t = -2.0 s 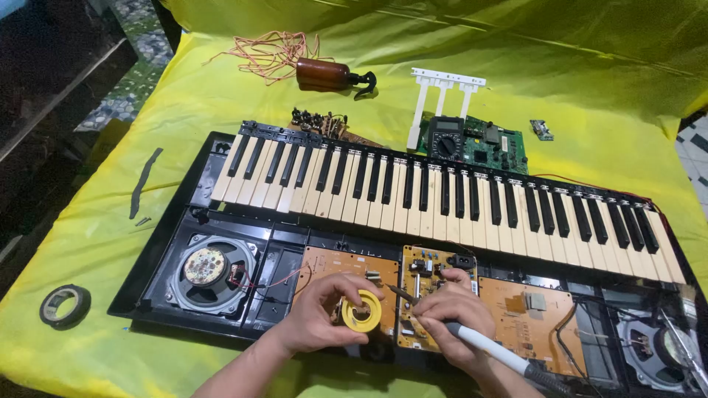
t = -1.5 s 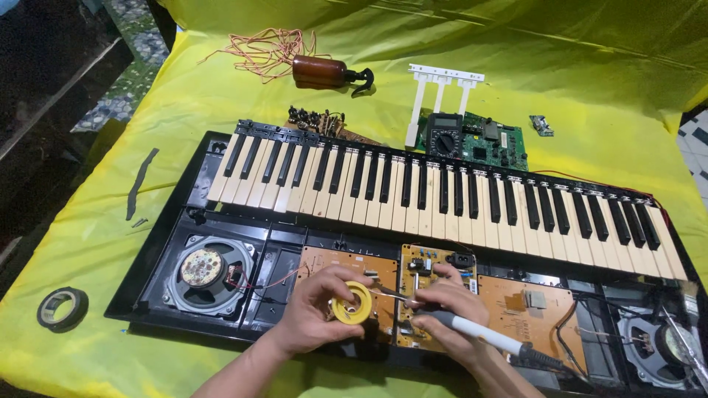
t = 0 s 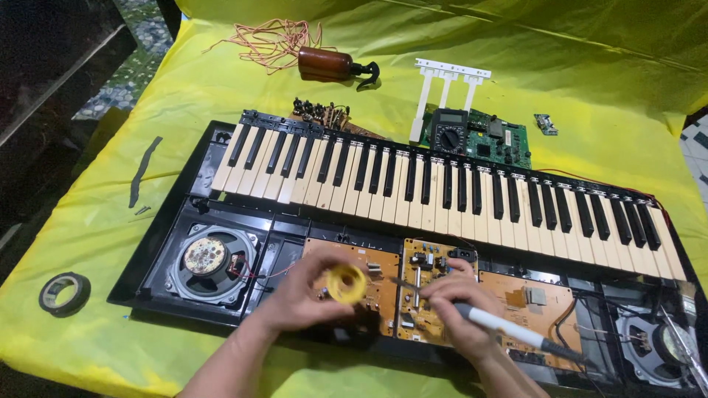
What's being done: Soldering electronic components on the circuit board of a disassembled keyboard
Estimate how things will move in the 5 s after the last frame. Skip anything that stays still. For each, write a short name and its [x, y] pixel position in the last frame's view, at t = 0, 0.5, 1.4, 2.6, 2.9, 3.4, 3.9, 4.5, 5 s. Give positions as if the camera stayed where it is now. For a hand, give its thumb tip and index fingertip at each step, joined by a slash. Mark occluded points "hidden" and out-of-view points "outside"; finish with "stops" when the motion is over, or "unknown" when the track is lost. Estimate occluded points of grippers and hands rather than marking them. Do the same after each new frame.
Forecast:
yellow solder wire spool: [346, 284] [327, 279] [332, 276] [332, 275] [347, 290] [361, 300] [363, 297] stops
white-handled soldering iron: [487, 320] [456, 304] [440, 306] [448, 309] [451, 312] [455, 317] [459, 325] stops
left hand: [356, 307]/[356, 263] [333, 302]/[344, 260] [327, 294]/[353, 256] [340, 291]/[352, 256] [364, 309]/[361, 277] [374, 323]/[374, 285] [372, 318]/[377, 283] [368, 310]/[375, 282] [367, 311]/[373, 285]
right hand: [433, 296]/[433, 303] [405, 295]/[407, 297] [395, 297]/[398, 295] [403, 296]/[401, 295] [402, 305]/[401, 283] [403, 304]/[406, 301] [410, 305]/[409, 309] stops

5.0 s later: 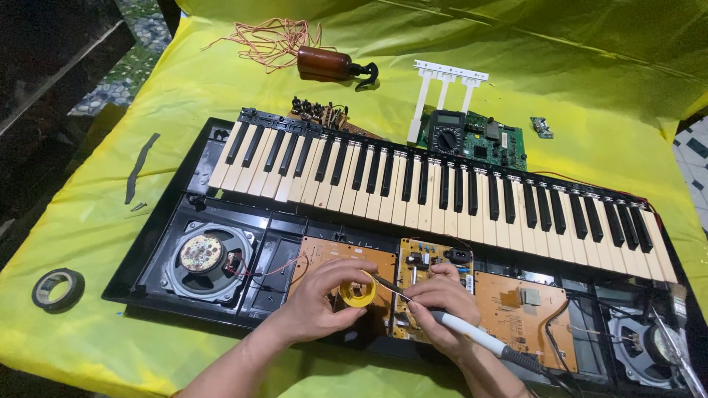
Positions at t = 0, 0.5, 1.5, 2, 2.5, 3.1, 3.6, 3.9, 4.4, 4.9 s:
left hand: [364, 308]/[371, 282] [364, 307]/[371, 283] [363, 307]/[370, 286] [365, 308]/[370, 286] [359, 304]/[369, 283] [361, 303]/[365, 275] [351, 305]/[363, 275] [344, 308]/[362, 277] [345, 301]/[365, 274] [360, 312]/[362, 273]

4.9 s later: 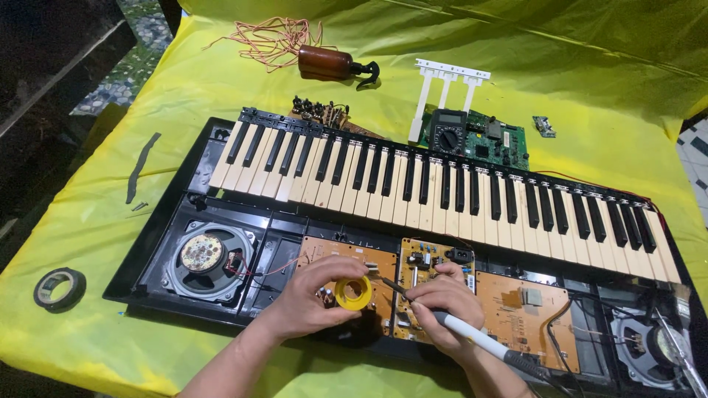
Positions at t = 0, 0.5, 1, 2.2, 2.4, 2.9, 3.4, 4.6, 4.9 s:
yellow solder wire spool: [353, 292] [352, 300] [342, 284] [389, 300] [393, 294] [392, 298] [371, 290] [350, 303] [332, 289]
white-handled soldering iron: [459, 325] [458, 323] [465, 315] [439, 328] [441, 327] [443, 331] [448, 327] [473, 324] [487, 319]
left hand: [360, 311]/[362, 273] [363, 328]/[364, 285] [361, 306]/[347, 273] [390, 320]/[392, 313] [392, 318]/[391, 305] [391, 317]/[388, 290] [358, 287]/[368, 273] [348, 294]/[363, 288] [332, 282]/[340, 272]
right hand: [415, 302]/[414, 309] [413, 300]/[412, 308] [422, 296]/[417, 297] [396, 301]/[392, 302] [399, 299]/[396, 301] [403, 297]/[400, 298] [403, 307]/[404, 292] [424, 300]/[423, 309] [443, 294]/[441, 303]

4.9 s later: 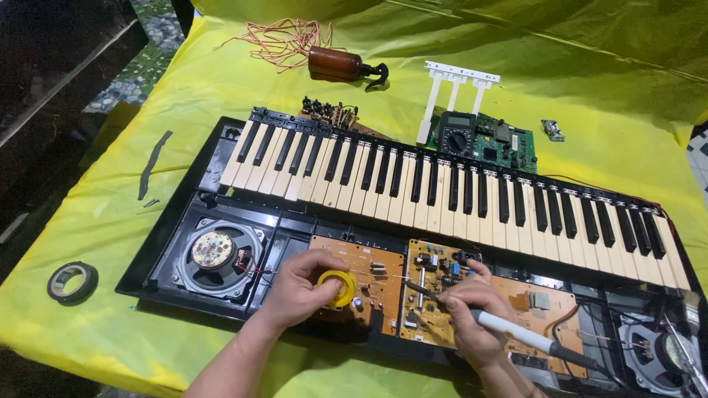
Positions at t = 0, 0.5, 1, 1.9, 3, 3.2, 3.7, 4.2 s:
yellow solder wire spool: [337, 289] [354, 299] [356, 303] [365, 305] [360, 299] [360, 303] stops
white-handled soldering iron: [492, 322] [488, 324] [484, 323] [486, 325] [482, 325] [480, 326] stops
left hand: [338, 282]/[346, 272] [356, 294]/[366, 279] [359, 298]/[367, 283] [363, 302]/[377, 285] [369, 324]/[374, 279] [373, 328]/[372, 283] [374, 332]/[366, 286] [374, 333]/[368, 293]
right hand: [449, 296]/[446, 305] [438, 305]/[435, 297] [434, 299]/[433, 306] [440, 301]/[437, 309] [439, 298]/[437, 308] [435, 300]/[434, 307] [430, 301]/[429, 308] [430, 304]/[430, 308]

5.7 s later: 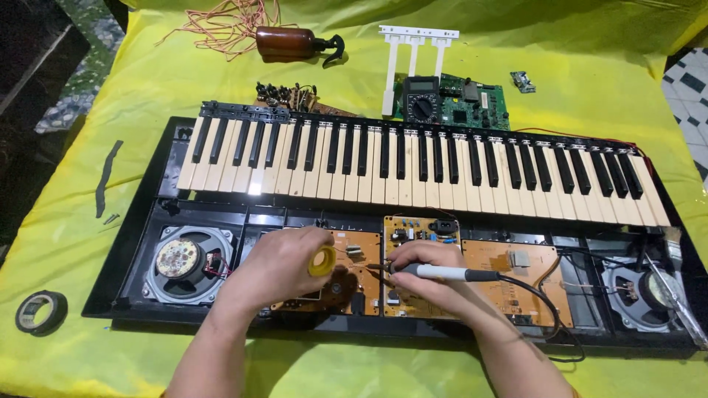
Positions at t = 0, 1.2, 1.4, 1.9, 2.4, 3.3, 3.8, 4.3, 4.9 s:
yellow solder wire spool: [322, 261] [315, 264] [320, 266] [362, 296] [363, 304] [356, 309] [288, 265] [297, 254] [327, 275]
white-handled soldering iron: [437, 272] [438, 276] [446, 272] [436, 301] [444, 305] [461, 302] [473, 277] [435, 279] [437, 282]
left hand: [325, 278]/[330, 247] [322, 281]/[327, 251] [341, 284]/[329, 246] [379, 321]/[370, 278] [380, 327]/[371, 285] [371, 332]/[362, 291] [311, 285]/[302, 249] [302, 271]/[311, 243] [345, 291]/[340, 263]
right hand: [392, 276]/[394, 270] [391, 269]/[391, 269] [397, 263]/[394, 252] [383, 290]/[385, 275] [393, 285]/[398, 287] [415, 291]/[416, 292] [437, 272]/[428, 263] [396, 273]/[388, 272] [395, 280]/[389, 269]

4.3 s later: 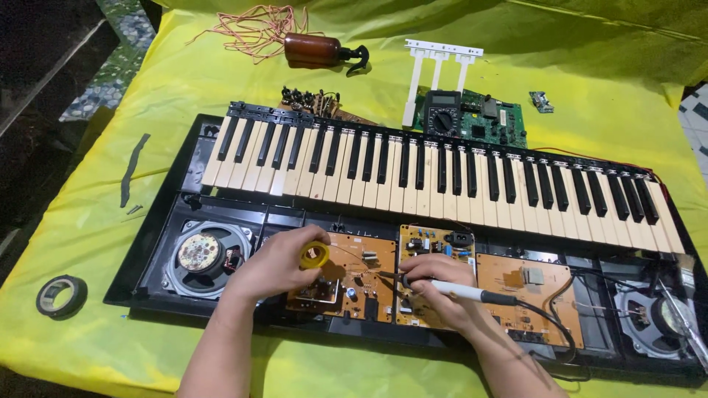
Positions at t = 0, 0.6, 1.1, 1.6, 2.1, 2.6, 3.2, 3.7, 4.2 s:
yellow solder wire spool: [314, 255] [345, 277] [346, 278] [349, 280] [348, 286] [321, 255] [330, 260] stops
white-handled soldering iron: [451, 289] [455, 292] [463, 290] [463, 290] [468, 305] [467, 274] [445, 290] stops
left hand: [319, 273]/[329, 246] [362, 295]/[359, 267] [364, 292]/[359, 264] [368, 295]/[361, 268] [367, 303]/[363, 274] [341, 268]/[334, 245] [344, 274]/[342, 255] [337, 278]/[345, 252] [336, 277]/[342, 255]
right hand: [413, 280]/[404, 279] [414, 287]/[406, 277] [417, 282]/[413, 277] [417, 282]/[414, 278] [426, 293]/[421, 293] [431, 265]/[424, 267] [410, 285]/[403, 278] stops

